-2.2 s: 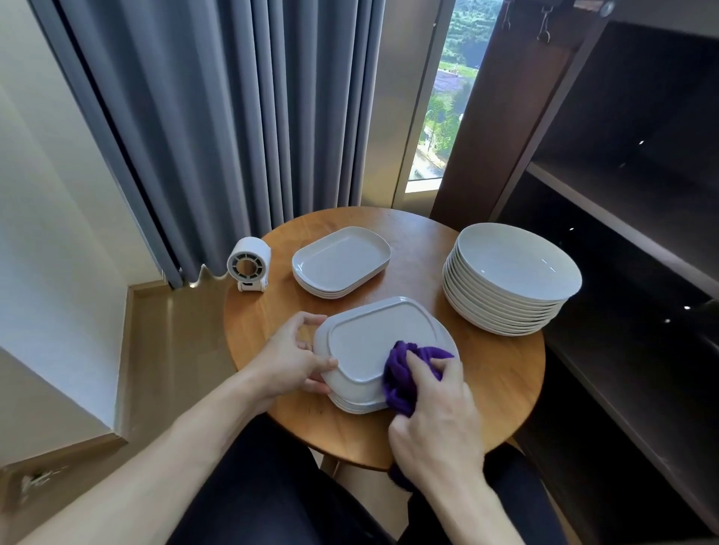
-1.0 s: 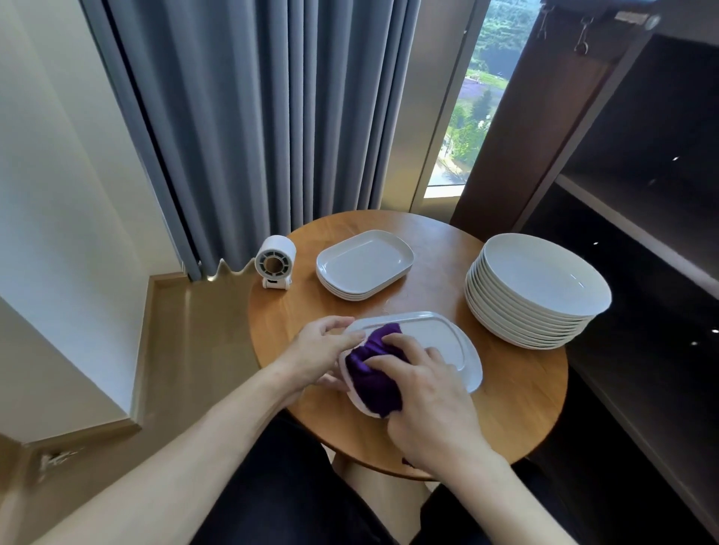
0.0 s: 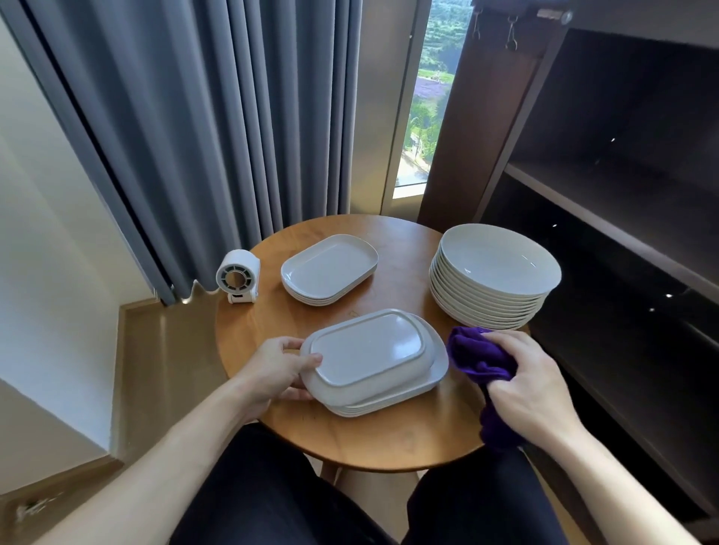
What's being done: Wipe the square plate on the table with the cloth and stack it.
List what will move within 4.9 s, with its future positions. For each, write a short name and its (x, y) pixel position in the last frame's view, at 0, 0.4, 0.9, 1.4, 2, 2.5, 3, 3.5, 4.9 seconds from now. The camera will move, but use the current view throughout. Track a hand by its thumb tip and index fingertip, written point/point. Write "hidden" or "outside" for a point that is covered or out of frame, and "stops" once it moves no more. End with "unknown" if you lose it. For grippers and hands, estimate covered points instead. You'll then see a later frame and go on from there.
purple cloth: (481, 362) (469, 386) (465, 384) (463, 385) (466, 384) (484, 368) (411, 362) (363, 334) (391, 361)
white rounded rectangular plate: (367, 354) (365, 351) (346, 282) (342, 260) (335, 262) stops
white rounded rectangular plate: (404, 388) (404, 388) (404, 388) (404, 388) (404, 388) (404, 388) (372, 359) (375, 358) (367, 362)
left hand: (324, 355)/(315, 345) (330, 345)/(318, 328) (326, 296)/(315, 268) (308, 277)/(323, 276) (323, 292)/(327, 271) (363, 418)/(327, 313) (367, 414)/(331, 308) stops
right hand: (497, 386)/(471, 341) (484, 402)/(454, 368) (477, 401)/(452, 369) (478, 399)/(450, 372) (484, 400)/(455, 366) (495, 378)/(480, 333) (418, 400)/(386, 364) (356, 360)/(348, 333) (386, 360)/(403, 309)

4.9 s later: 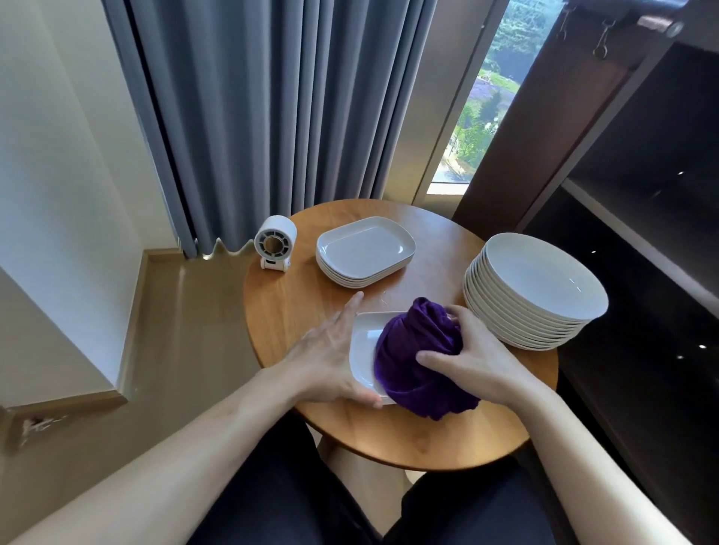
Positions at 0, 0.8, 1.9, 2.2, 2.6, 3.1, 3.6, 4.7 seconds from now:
purple cloth: (419, 357) (442, 345) (495, 408) (494, 413) (493, 411) (500, 397) (441, 352) (419, 333)
white rounded rectangular plate: (407, 355) (408, 354) (411, 355) (421, 362) (424, 328) (410, 352) (398, 351) (396, 350)
left hand: (385, 405)/(365, 288) (383, 407)/(367, 296) (385, 398)/(374, 320) (381, 403)/(382, 348) (390, 345)/(396, 346) (374, 324)/(376, 337) (358, 356)/(357, 326) (349, 368)/(361, 316)
right hand: (416, 356)/(438, 308) (442, 339)/(455, 319) (491, 395)/(504, 385) (488, 396)/(502, 384) (486, 398)/(501, 385) (500, 386)/(513, 377) (443, 336)/(458, 294) (430, 310)/(432, 281)

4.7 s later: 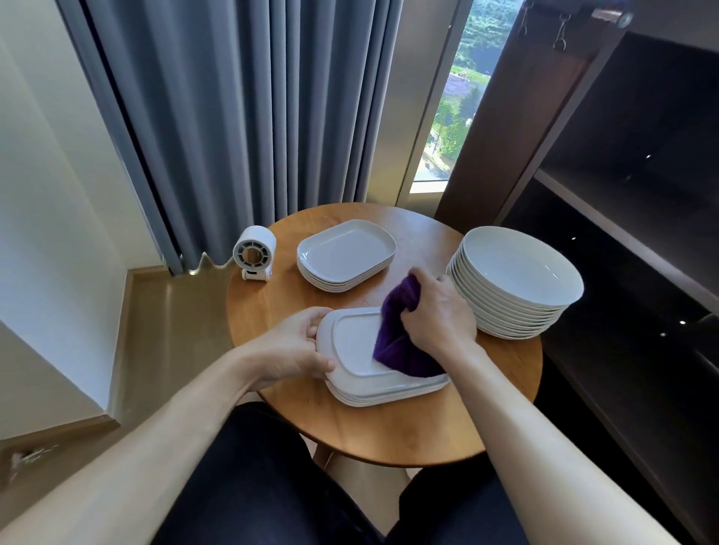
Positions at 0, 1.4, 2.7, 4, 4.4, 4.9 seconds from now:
purple cloth: (402, 331) (351, 371) (469, 364) (468, 382) stops
white rounded rectangular plate: (380, 351) (382, 346) (377, 345) (367, 249) (350, 249) (348, 247)
left hand: (334, 372)/(343, 319) (343, 333)/(352, 328) (332, 340)/(332, 320) (345, 264)/(351, 254) (325, 283)/(341, 279) (359, 308)/(346, 283)
right hand: (411, 309)/(412, 280) (357, 405)/(348, 345) (460, 349)/(486, 315) (460, 368)/(483, 332) (460, 368)/(484, 331) (464, 364)/(482, 331)

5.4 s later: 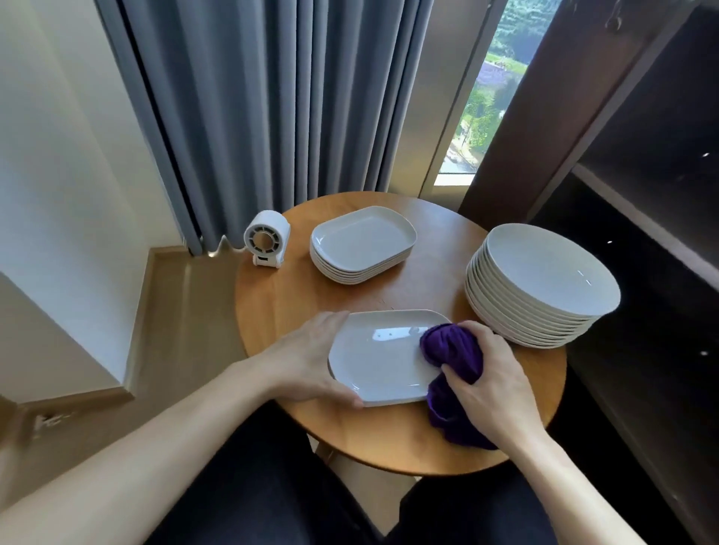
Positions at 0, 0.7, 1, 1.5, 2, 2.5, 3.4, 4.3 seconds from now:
purple cloth: (454, 373) (354, 357) (406, 399) (434, 337) (414, 348) (352, 346) (367, 367) (485, 381)
right hand: (444, 367)/(458, 325) (344, 365)/(342, 319) (399, 398)/(376, 351) (428, 303)/(461, 290) (415, 380)/(404, 315) (334, 345)/(349, 330) (356, 380)/(363, 350) (470, 374)/(488, 353)

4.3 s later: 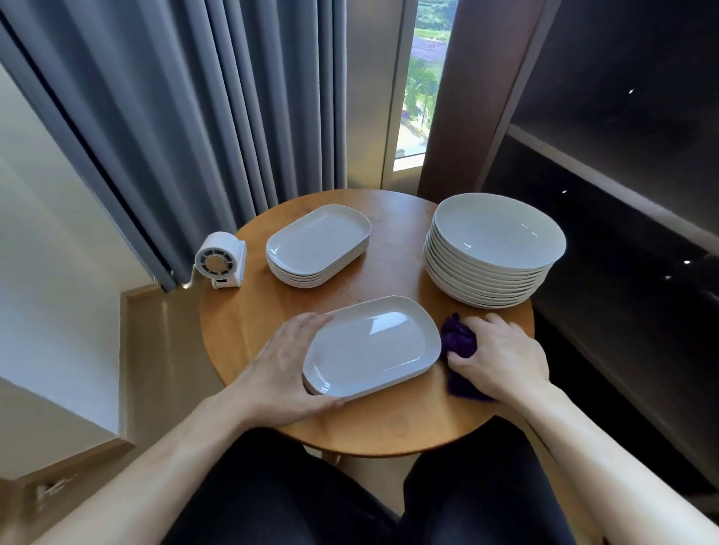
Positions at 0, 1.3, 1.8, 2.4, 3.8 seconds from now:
purple cloth: (460, 352) (462, 354) (461, 353) (463, 350) (370, 350)
white rounded rectangular plate: (372, 346) (379, 346) (370, 311) (352, 326) (353, 343)
left hand: (342, 400)/(333, 310) (348, 402)/(336, 353) (330, 312)/(324, 340) (301, 349)/(313, 322) (295, 360)/(306, 322)
right hand: (444, 349)/(459, 325) (443, 349)/(458, 324) (443, 349)/(459, 324) (447, 340)/(463, 309) (360, 364)/(379, 334)

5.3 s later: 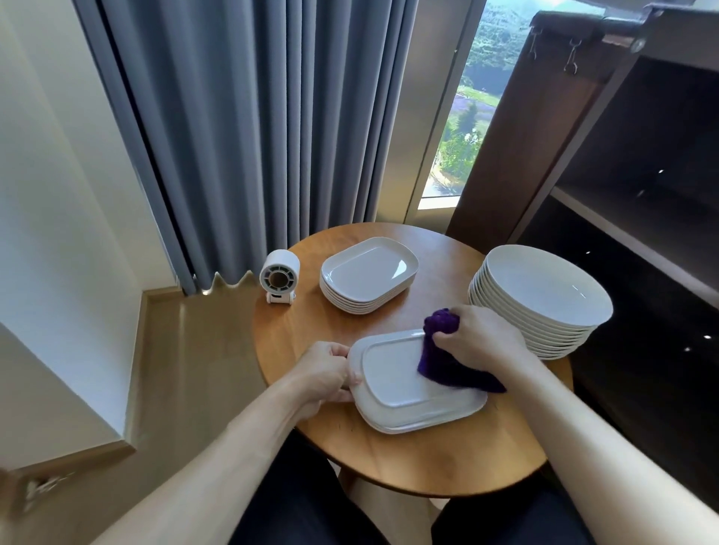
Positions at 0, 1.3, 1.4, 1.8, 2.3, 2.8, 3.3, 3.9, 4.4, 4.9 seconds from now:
purple cloth: (449, 355) (502, 402) (502, 402) (502, 402) (502, 402) (501, 402) (501, 402) (488, 359) (449, 363) (388, 392)
white rounded rectangular plate: (415, 376) (396, 375) (394, 372) (398, 332) (377, 278) (364, 270) (369, 267) stops
left hand: (354, 382)/(362, 364) (352, 380)/(353, 365) (354, 375)/(352, 357) (358, 350)/(350, 326) (357, 308)/(367, 309) (337, 313)/(357, 299) (352, 338)/(364, 306) (403, 434)/(374, 328) (398, 438)/(372, 319) (393, 434)/(373, 332)
right hand: (433, 334)/(448, 327) (493, 399)/(504, 385) (493, 399)/(506, 385) (491, 400)/(503, 379) (489, 398)/(502, 376) (490, 397)/(502, 375) (488, 395)/(501, 371) (470, 375)/(488, 342) (402, 347)/(423, 341) (381, 403)/(395, 392)

